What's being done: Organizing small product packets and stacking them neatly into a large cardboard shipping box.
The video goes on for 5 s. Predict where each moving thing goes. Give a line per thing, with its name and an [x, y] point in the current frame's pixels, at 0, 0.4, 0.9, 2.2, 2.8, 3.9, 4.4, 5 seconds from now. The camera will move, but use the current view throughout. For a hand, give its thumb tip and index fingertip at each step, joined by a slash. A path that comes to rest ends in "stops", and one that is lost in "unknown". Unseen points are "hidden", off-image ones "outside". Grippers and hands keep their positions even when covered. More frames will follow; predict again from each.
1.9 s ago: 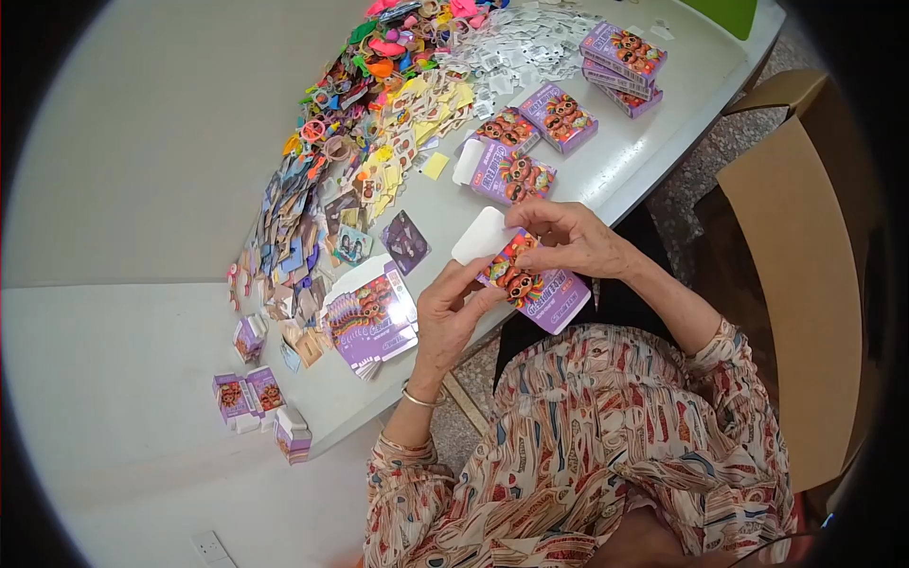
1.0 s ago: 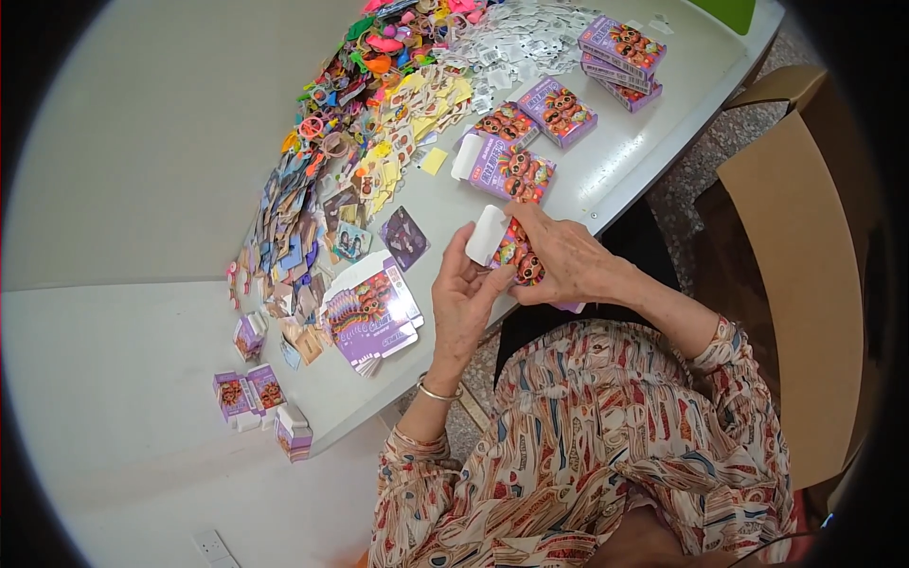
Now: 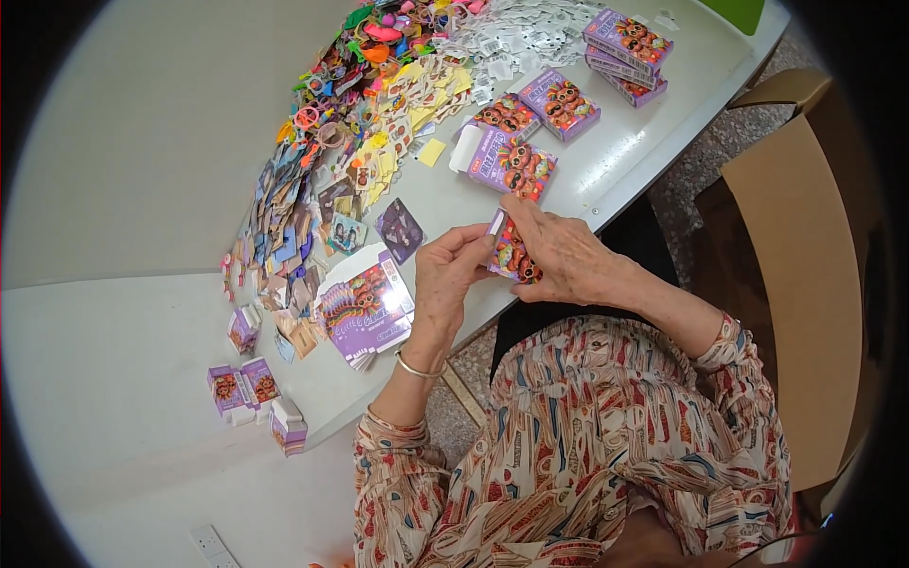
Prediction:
left hand: [490, 238]/[495, 227] [492, 247]/[497, 233] [496, 254]/[502, 238] [514, 238]/[511, 212] [505, 235]/[509, 215] [504, 228]/[509, 228] [502, 233]/[510, 231] [502, 266]/[504, 255]

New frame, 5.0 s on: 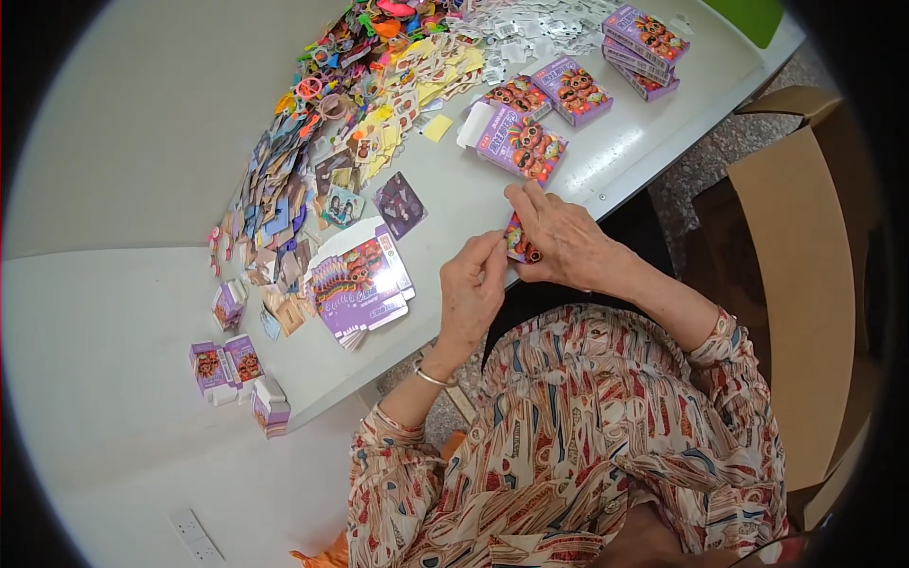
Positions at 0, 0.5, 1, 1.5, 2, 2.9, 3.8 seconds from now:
purple cartoon-printed box: [525, 243] [542, 227] [534, 222] [527, 214] [521, 213] [528, 210] [539, 209]
dark photo card: [399, 204] [399, 204] [402, 205] [402, 176] [470, 205] [439, 193] [511, 193]
left hand: [504, 247]/[507, 236] [494, 235]/[507, 231] [408, 226]/[384, 187] [383, 175]/[375, 179] [449, 207]/[445, 206] [411, 203]/[414, 210] [428, 149]/[425, 149]
right hand: [527, 265]/[515, 194] [546, 290]/[531, 173] [553, 264]/[550, 182] [546, 255]/[548, 181] [538, 254]/[542, 183] [534, 252]/[547, 181] [549, 255]/[561, 187]

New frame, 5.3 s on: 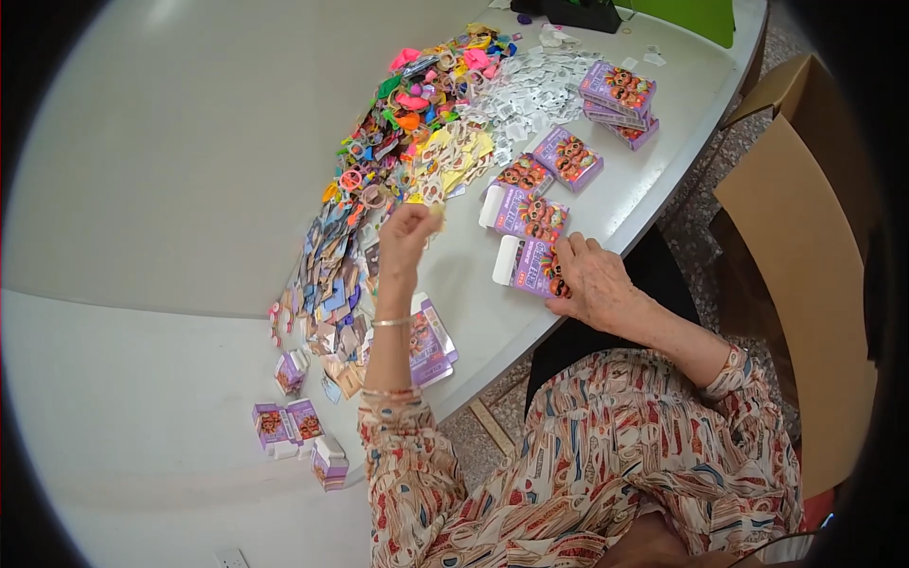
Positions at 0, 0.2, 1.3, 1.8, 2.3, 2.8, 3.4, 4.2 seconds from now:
purple cartoon-printed box: [540, 268] [533, 274] [542, 272] [576, 249] [599, 236] [562, 247] [552, 276] [552, 279]
dark photo card: hidden hidden [515, 262] [551, 236] [576, 218] [535, 232] [524, 265] [526, 268]
left hand: [439, 215]/[434, 219] [498, 268]/[493, 263] [426, 216]/[434, 219] [459, 185]/[452, 179] [490, 161]/[485, 154] [515, 229]/[510, 218] [388, 241]/[397, 239] [399, 188]/[391, 193]
right hand: [557, 306]/[564, 255] [550, 310]/[554, 257] [551, 307]/[560, 248] [574, 287]/[594, 226] [595, 272]/[619, 213] [569, 279]/[582, 222] [556, 310]/[567, 248] [553, 316]/[568, 254]

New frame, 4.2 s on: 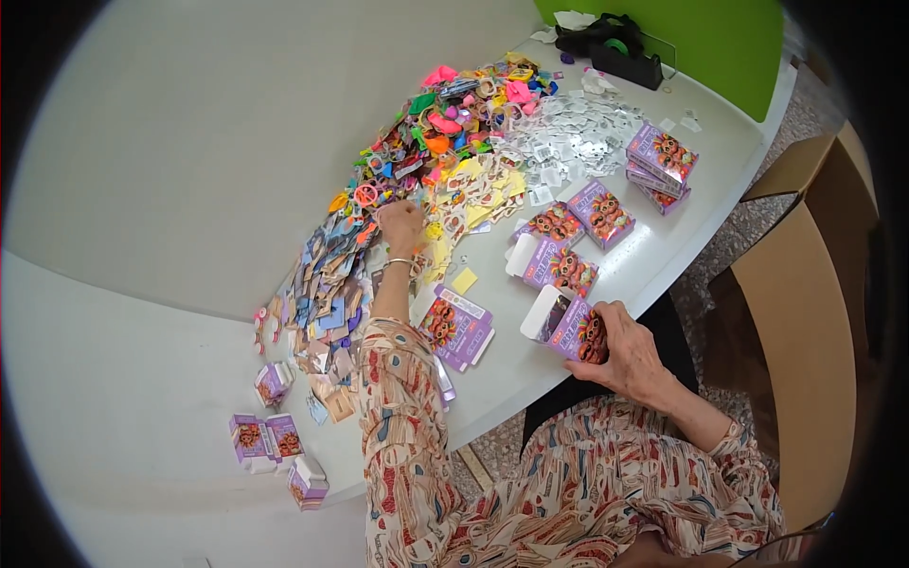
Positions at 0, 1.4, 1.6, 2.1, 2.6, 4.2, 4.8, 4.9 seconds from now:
purple cartoon-printed box: [578, 331] [581, 268] [585, 275] [592, 275] [603, 270] [619, 278] [626, 282] [627, 283]
blue toy in clear packet: hidden [485, 223] [543, 251] [561, 249] [576, 243] hidden hidden hidden
left hand: [421, 208]/[411, 211] [462, 219]/[467, 210] [530, 248]/[533, 241] [554, 263]/[552, 248] [586, 281]/[583, 258] [590, 266]/[599, 257] [608, 274]/[607, 265] [610, 278]/[609, 265]
right hand: [573, 366]/[597, 310] [580, 308]/[601, 252] [582, 315]/[603, 256] [589, 314]/[611, 257] [592, 310]/[618, 256] [604, 303]/[619, 243] [610, 310]/[628, 240] [611, 311]/[628, 241]

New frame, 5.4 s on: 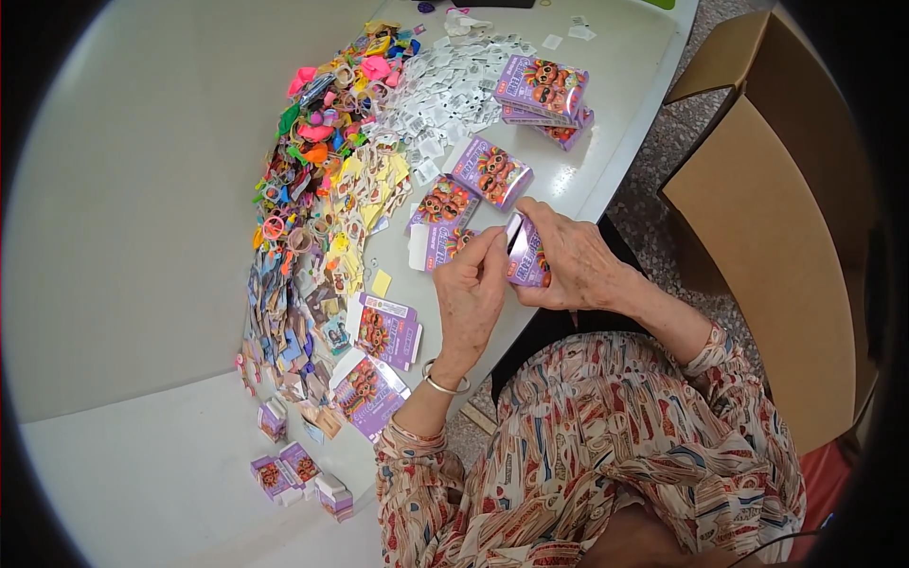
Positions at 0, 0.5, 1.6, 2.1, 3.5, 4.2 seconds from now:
purple cartoon-printed box: [530, 253] [533, 254] [537, 183] [548, 191] stops
purple cartoon-printed box: [491, 172] [491, 172] [459, 171] [490, 225] [512, 253] [512, 249]
left hand: [505, 243]/[505, 229] [514, 272]/[509, 234] [486, 203]/[424, 136] [520, 262]/[492, 204] [465, 241]/[464, 221] [413, 150]/[408, 153]
right hand: [529, 279]/[525, 201] [525, 281]/[522, 205] [526, 216]/[532, 141] [492, 251]/[505, 181] [511, 282]/[513, 212] [508, 285]/[514, 214]

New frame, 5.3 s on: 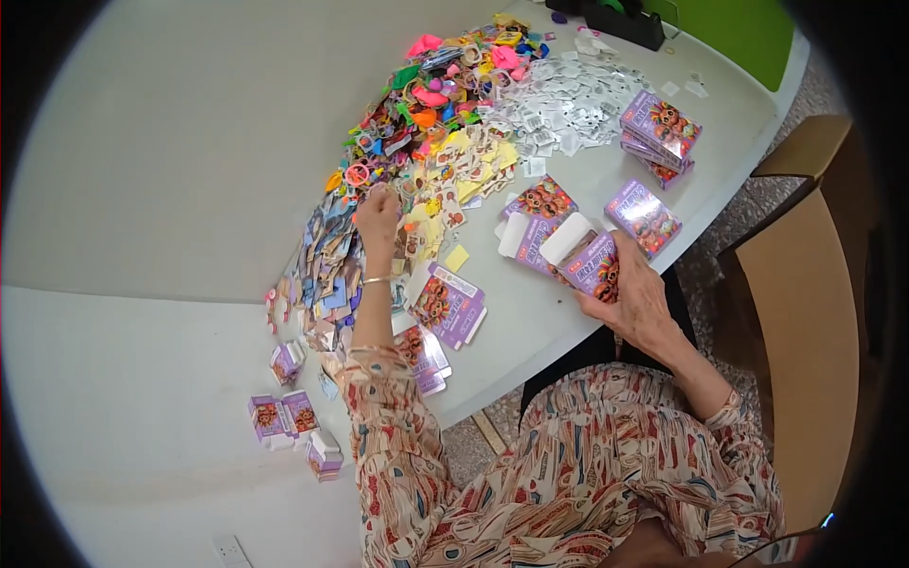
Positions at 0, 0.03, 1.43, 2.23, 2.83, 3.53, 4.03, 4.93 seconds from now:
mint green cord trinket: hidden hidden [489, 219] [581, 253] [579, 249] [570, 256] [573, 255] hidden
left hand: [401, 193]/[398, 195] [392, 194]/[389, 198] [468, 201]/[472, 193] [521, 238]/[528, 222] [434, 224]/[433, 226] [388, 218]/[387, 216] [439, 202]/[441, 201] [562, 253]/[567, 241]

